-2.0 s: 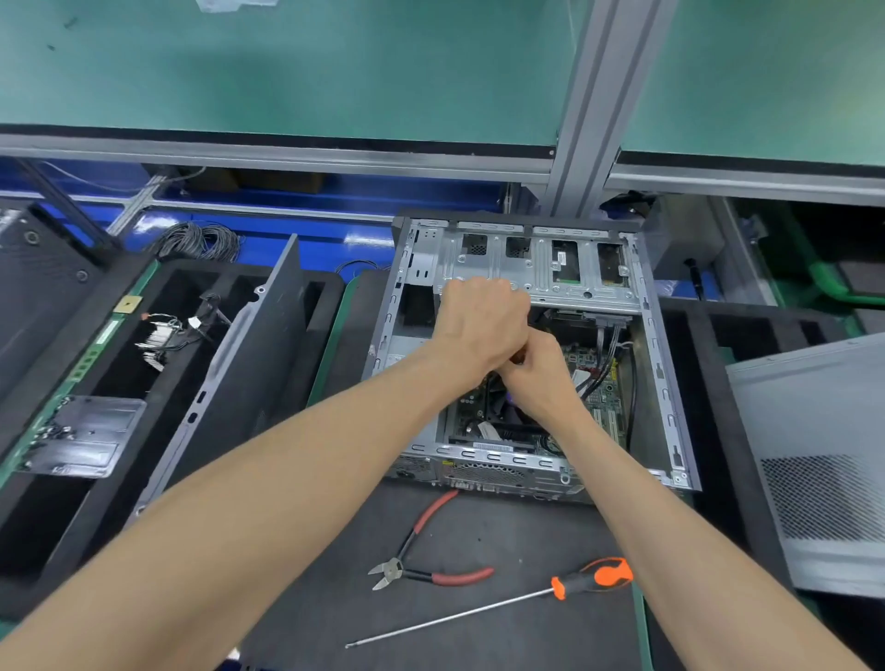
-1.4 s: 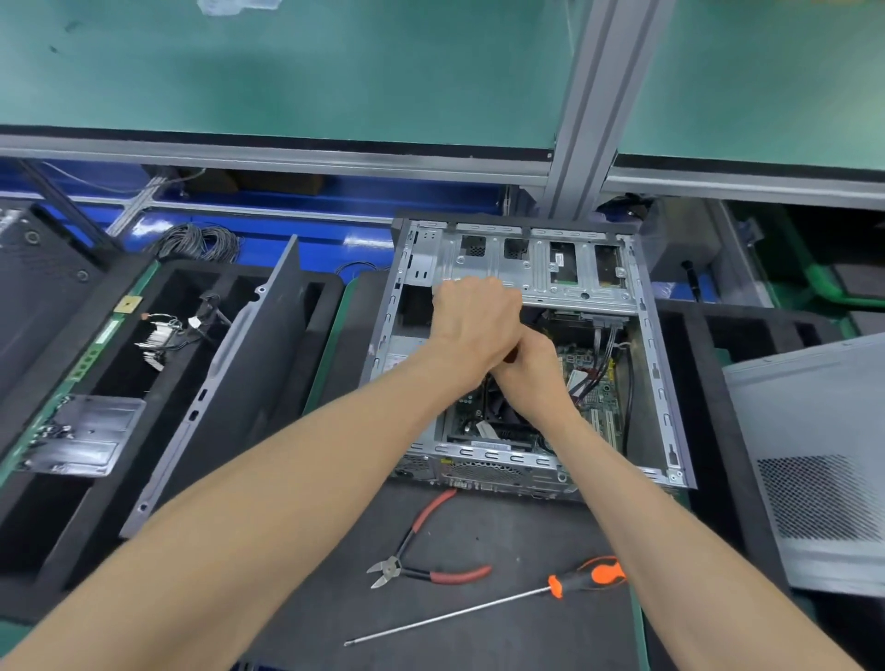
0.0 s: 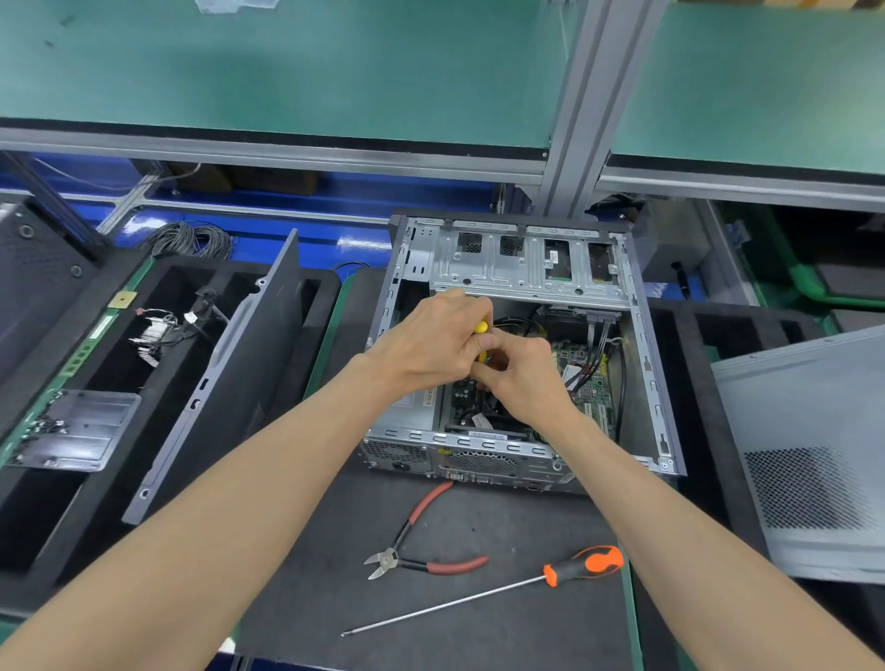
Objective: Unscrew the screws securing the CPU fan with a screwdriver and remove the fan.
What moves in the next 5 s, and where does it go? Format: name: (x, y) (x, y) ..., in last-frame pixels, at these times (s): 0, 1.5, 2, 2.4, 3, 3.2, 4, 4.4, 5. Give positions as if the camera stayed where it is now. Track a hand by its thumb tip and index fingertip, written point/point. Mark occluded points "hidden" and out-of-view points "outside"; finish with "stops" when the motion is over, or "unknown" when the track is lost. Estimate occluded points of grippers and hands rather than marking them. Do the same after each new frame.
yellow and black screwdriver: (481, 343) (487, 354) (478, 346) (491, 348) (484, 360) (487, 352) (490, 353) (504, 347) (565, 338)
left hand: (493, 331)/(478, 329) (479, 345)/(477, 339) (506, 343)/(458, 333) (508, 340)/(469, 349) (508, 353)/(457, 365) (525, 358)/(452, 356) (526, 350)/(451, 354) (517, 339)/(475, 349) (514, 422)/(512, 357)
right hand: (462, 363)/(468, 354) (472, 376)/(479, 375) (462, 375)/(462, 377) (467, 377)/(470, 365) (459, 390)/(472, 379) (465, 385)/(478, 385) (458, 376)/(458, 371) (477, 374)/(475, 378) (558, 358)/(549, 353)

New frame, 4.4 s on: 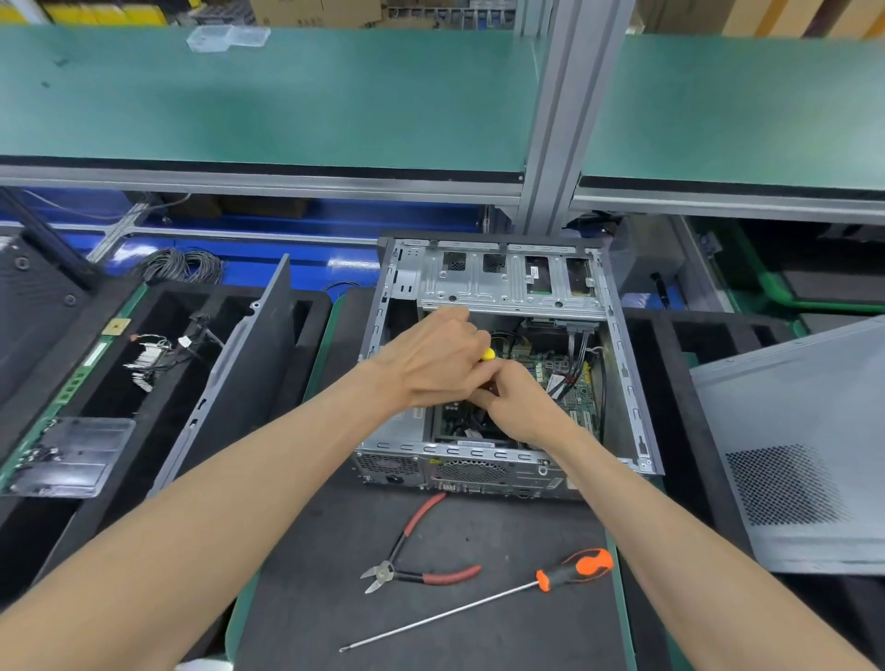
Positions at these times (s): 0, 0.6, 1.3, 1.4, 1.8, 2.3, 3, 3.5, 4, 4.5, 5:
yellow and black screwdriver: (488, 358) (547, 348) (546, 366) (547, 369) (568, 348) (587, 339) (562, 342) (558, 352) (543, 351) (542, 362) (549, 367)
left hand: (500, 350)/(461, 362) (503, 431)/(499, 369) (491, 436)/(513, 368) (491, 434)/(513, 367) (495, 439)/(501, 376) (498, 442)/(534, 357) (501, 443)/(532, 357) (501, 439)/(529, 370) (502, 441)/(528, 372) (501, 441)/(525, 371) (507, 440)/(510, 375)
right hand: (464, 386)/(462, 389) (541, 367)/(532, 363) (553, 382)/(548, 382) (555, 385)/(561, 381) (557, 357)/(555, 376) (576, 324)/(583, 349) (543, 338)/(560, 346) (535, 350)/(554, 341) (548, 355)/(538, 350) (553, 357)/(544, 364) (563, 369)/(543, 371)

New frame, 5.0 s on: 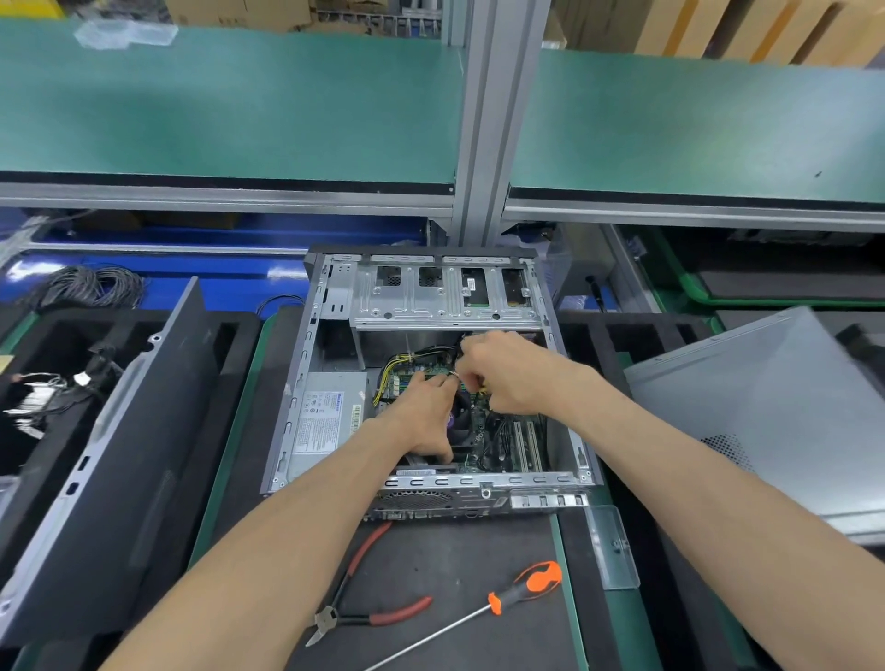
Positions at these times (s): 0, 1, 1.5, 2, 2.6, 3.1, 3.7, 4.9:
yellow and black screwdriver: (488, 385) (503, 394) (500, 398) (493, 397) hidden hidden hidden (503, 384)
left hand: (452, 460)/(452, 392) (442, 458)/(477, 409) (438, 457)/(471, 426) (441, 456)/(477, 425) (444, 457)/(476, 425) (449, 461)/(475, 422) (443, 459)/(461, 439) (448, 466)/(461, 385)
right hand: (501, 386)/(482, 389) (502, 395)/(499, 405) (502, 400)/(495, 406) (494, 397)/(500, 395) (500, 401)/(509, 398) (499, 410)/(505, 409) (482, 407)/(482, 401) (524, 376)/(528, 378)

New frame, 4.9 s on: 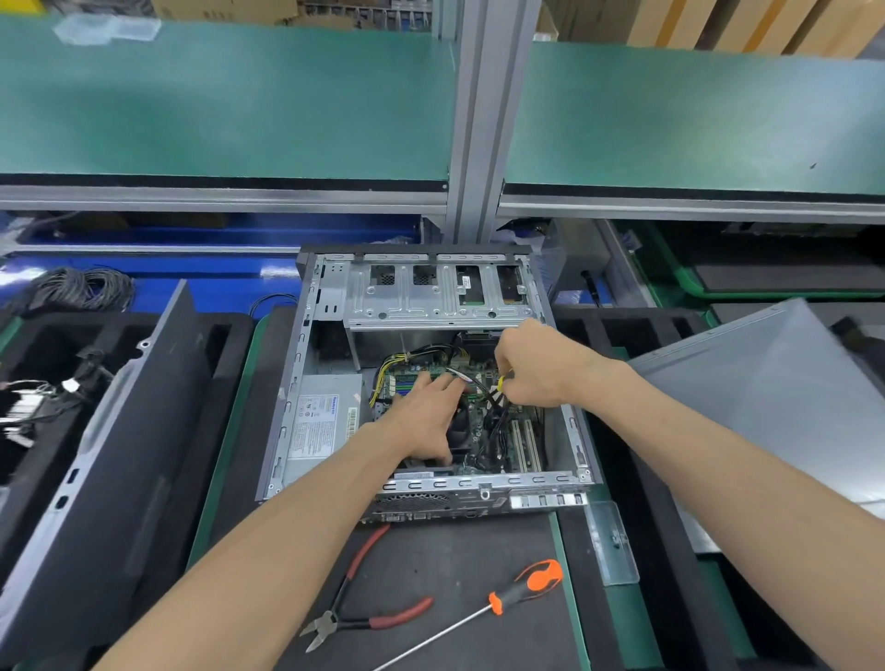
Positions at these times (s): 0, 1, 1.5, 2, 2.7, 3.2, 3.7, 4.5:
yellow and black screwdriver: (501, 383) (499, 410) hidden hidden hidden (510, 416) hidden hidden
left hand: (446, 466)/(458, 384) (448, 468)/(462, 396) (452, 469)/(462, 398) (451, 464)/(463, 410) (452, 466)/(461, 400) (457, 463)/(463, 397) (454, 463)/(463, 404) (456, 465)/(460, 391)
right hand: (522, 375)/(526, 377) (516, 403)/(515, 401) (488, 416)/(489, 411) (490, 421)/(486, 418) (499, 408)/(501, 411) (505, 406)/(505, 412) (485, 411)/(486, 402) (503, 395)/(500, 390)

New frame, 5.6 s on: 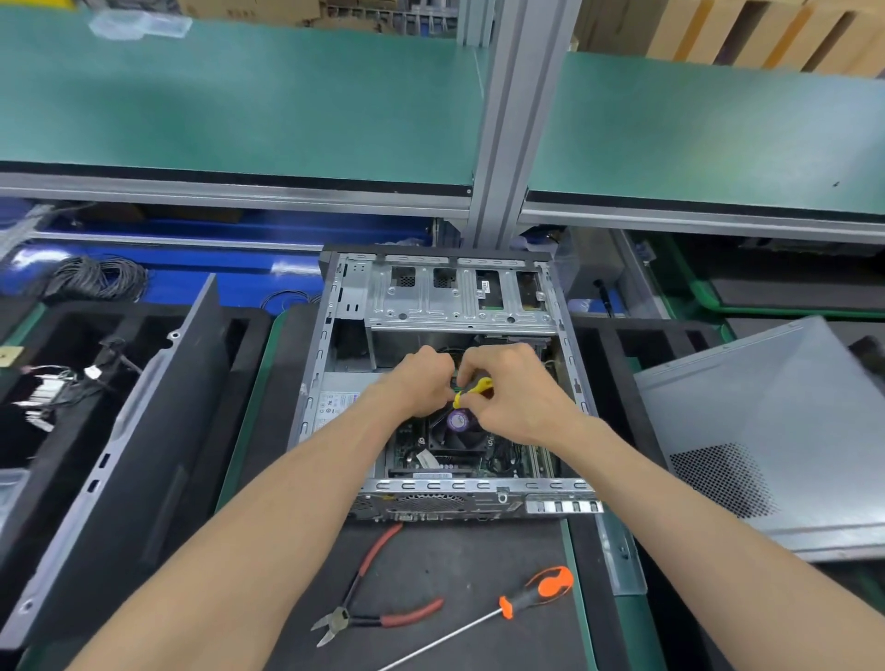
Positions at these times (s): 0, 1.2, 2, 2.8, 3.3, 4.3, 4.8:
yellow and black screwdriver: (474, 390) (526, 399) hidden hidden hidden hidden hidden
left hand: (446, 384)/(441, 385) (466, 464)/(468, 390) (466, 464)/(470, 388) (464, 458)/(466, 421) (470, 459)/(475, 421) (465, 462)/(472, 410) (468, 459)/(475, 394)
right hand: (467, 398)/(467, 390) (507, 395)/(522, 395) (513, 405)/(524, 401) (492, 415)/(496, 410) (487, 423)/(491, 420) (494, 428)/(496, 424) (499, 442)/(498, 442)

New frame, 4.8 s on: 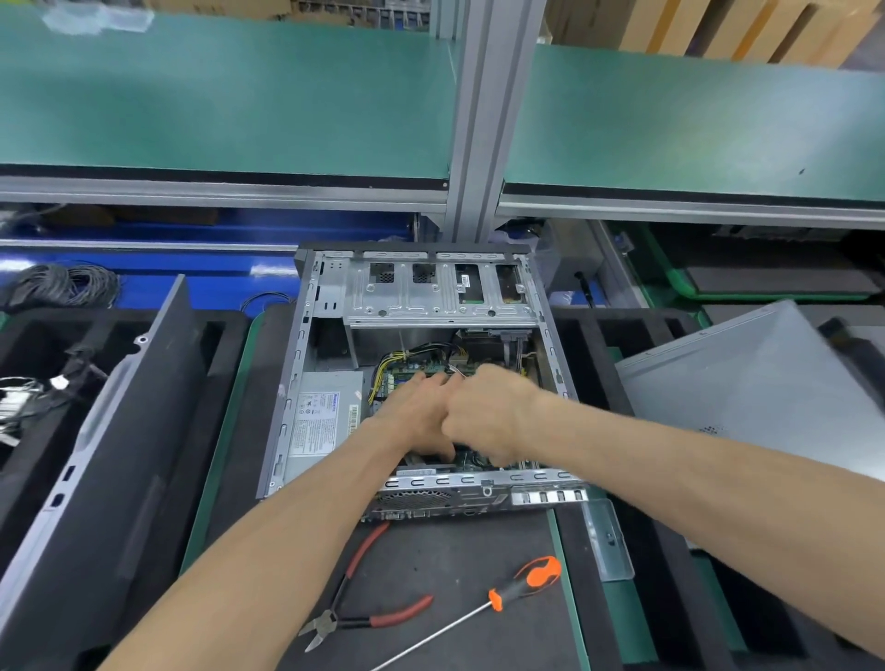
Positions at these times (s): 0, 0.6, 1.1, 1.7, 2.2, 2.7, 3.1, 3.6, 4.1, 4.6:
yellow and black screwdriver: hidden hidden (511, 393) (491, 380) (498, 390) (499, 380) (503, 379) (505, 379) (506, 375) (507, 422)
black CPU fan with purple label: (457, 426) (457, 426) (464, 406) (455, 388) (445, 392) (451, 398) (453, 399) (457, 397) (460, 392) (457, 365)
left hand: (453, 454)/(459, 388) (452, 459)/(455, 389) (461, 452)/(456, 380) (466, 425)/(453, 352) (413, 369)/(416, 372) (387, 385)/(403, 373) (386, 387)/(399, 382) (392, 389)/(403, 384) (395, 384)/(406, 377) (388, 348)/(421, 349)
right hand: (483, 436)/(481, 435) (491, 418)/(488, 419) (512, 394)/(514, 392) (449, 373)/(492, 395) (459, 382)/(481, 393) (463, 386)/(493, 391) (465, 385)/(493, 391) (469, 385)/(495, 391) (473, 382)/(498, 389) (479, 370)/(477, 378)

